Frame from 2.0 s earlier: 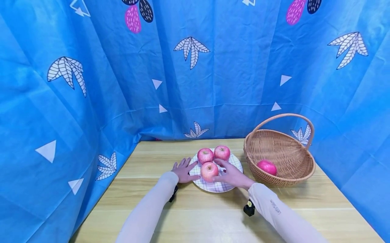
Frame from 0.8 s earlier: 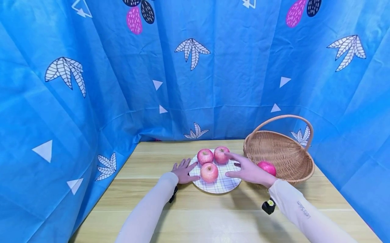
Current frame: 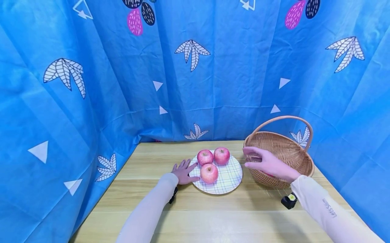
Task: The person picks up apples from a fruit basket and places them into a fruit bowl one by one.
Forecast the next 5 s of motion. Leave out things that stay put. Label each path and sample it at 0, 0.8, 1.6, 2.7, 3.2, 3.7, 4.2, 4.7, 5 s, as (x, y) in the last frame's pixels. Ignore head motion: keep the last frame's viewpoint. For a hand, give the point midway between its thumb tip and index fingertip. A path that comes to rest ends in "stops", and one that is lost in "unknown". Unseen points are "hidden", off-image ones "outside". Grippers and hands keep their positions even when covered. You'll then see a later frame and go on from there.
red apple: (266, 171) (266, 171) (266, 171) (272, 168) (273, 166) (274, 166) (274, 164) stops
right hand: (242, 157) (256, 151) (262, 157) (266, 161) (268, 163) (269, 162) (270, 161) (270, 159) (270, 158)

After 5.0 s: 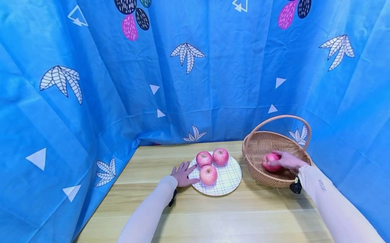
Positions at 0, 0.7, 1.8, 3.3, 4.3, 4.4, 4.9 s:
red apple: (272, 162) (270, 162) (270, 163) (270, 161) (270, 156) stops
right hand: (268, 157) (266, 158) (265, 160) (265, 156) (266, 151) stops

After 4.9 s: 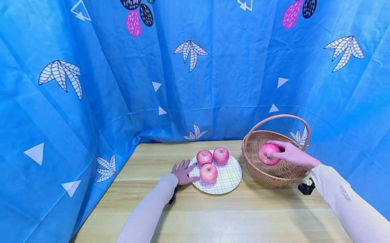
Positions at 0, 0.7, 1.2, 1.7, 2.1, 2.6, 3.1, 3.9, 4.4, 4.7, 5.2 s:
red apple: (270, 154) (263, 157) (252, 161) (243, 164) (236, 165) (231, 165) (229, 167) (228, 169) stops
right hand: (265, 148) (257, 152) (247, 156) (237, 158) (231, 159) (226, 161) stops

